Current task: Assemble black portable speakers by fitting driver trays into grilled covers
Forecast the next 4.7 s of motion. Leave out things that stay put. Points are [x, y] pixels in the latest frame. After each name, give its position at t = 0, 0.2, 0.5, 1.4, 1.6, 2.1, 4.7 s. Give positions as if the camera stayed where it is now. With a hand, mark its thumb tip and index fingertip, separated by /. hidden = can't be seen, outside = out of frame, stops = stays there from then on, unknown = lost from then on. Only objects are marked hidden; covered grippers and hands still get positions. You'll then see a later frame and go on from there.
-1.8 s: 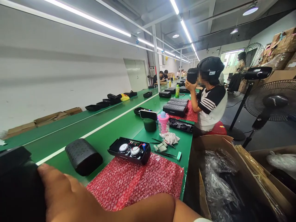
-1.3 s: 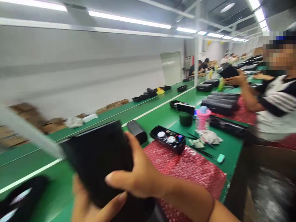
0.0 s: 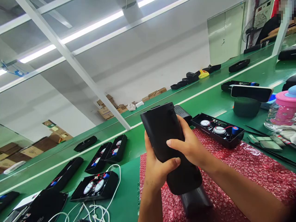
assembled black speaker: [171, 149] [171, 149] [170, 146] [169, 146] [174, 140] [162, 135] [150, 135]
black grilled speaker cover: [197, 202] [197, 202] [197, 202] [197, 202] [197, 202] [197, 202] [202, 162]
left hand: [180, 157]/[152, 129] [179, 158]/[152, 129] [180, 159]/[149, 128] [170, 157]/[148, 127] [155, 153]/[146, 127] [169, 145]/[143, 131] [156, 140]/[156, 137]
right hand: [168, 141]/[170, 116] [167, 141]/[169, 116] [165, 142]/[171, 114] [178, 120]/[170, 114] [184, 110]/[169, 118] [169, 130]/[165, 121] [206, 161]/[195, 162]

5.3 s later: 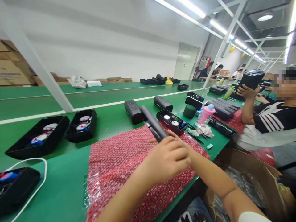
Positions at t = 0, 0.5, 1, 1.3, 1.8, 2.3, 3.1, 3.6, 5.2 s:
black grilled speaker cover: [155, 125] [174, 114] [171, 119] [170, 118] [169, 119] [170, 120] [169, 120] [169, 120] [166, 124]
black tray with speaker drivers: [40, 136] [40, 136] [40, 136] [40, 136] [40, 136] [40, 136] [40, 136] [40, 136] [81, 128]
left hand: [188, 159]/[189, 163] [174, 144]/[183, 141] [155, 131]/[162, 125] [149, 130]/[155, 122] [144, 129]/[148, 122] [142, 129]/[147, 122] [142, 130]/[147, 123] [142, 130]/[147, 123] [84, 138]/[58, 146]

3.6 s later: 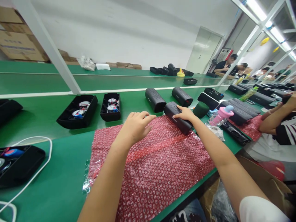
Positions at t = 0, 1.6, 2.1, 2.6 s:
black grilled speaker cover: [179, 117] [172, 122] stops
black tray with speaker drivers: [78, 111] [89, 111] [105, 152] hidden
left hand: [149, 125]/[155, 118] [87, 124]/[61, 128] [101, 175]/[72, 182] unknown
right hand: [173, 117]/[178, 105] [169, 129]/[171, 115] [169, 128]/[172, 123] [169, 128]/[172, 123]

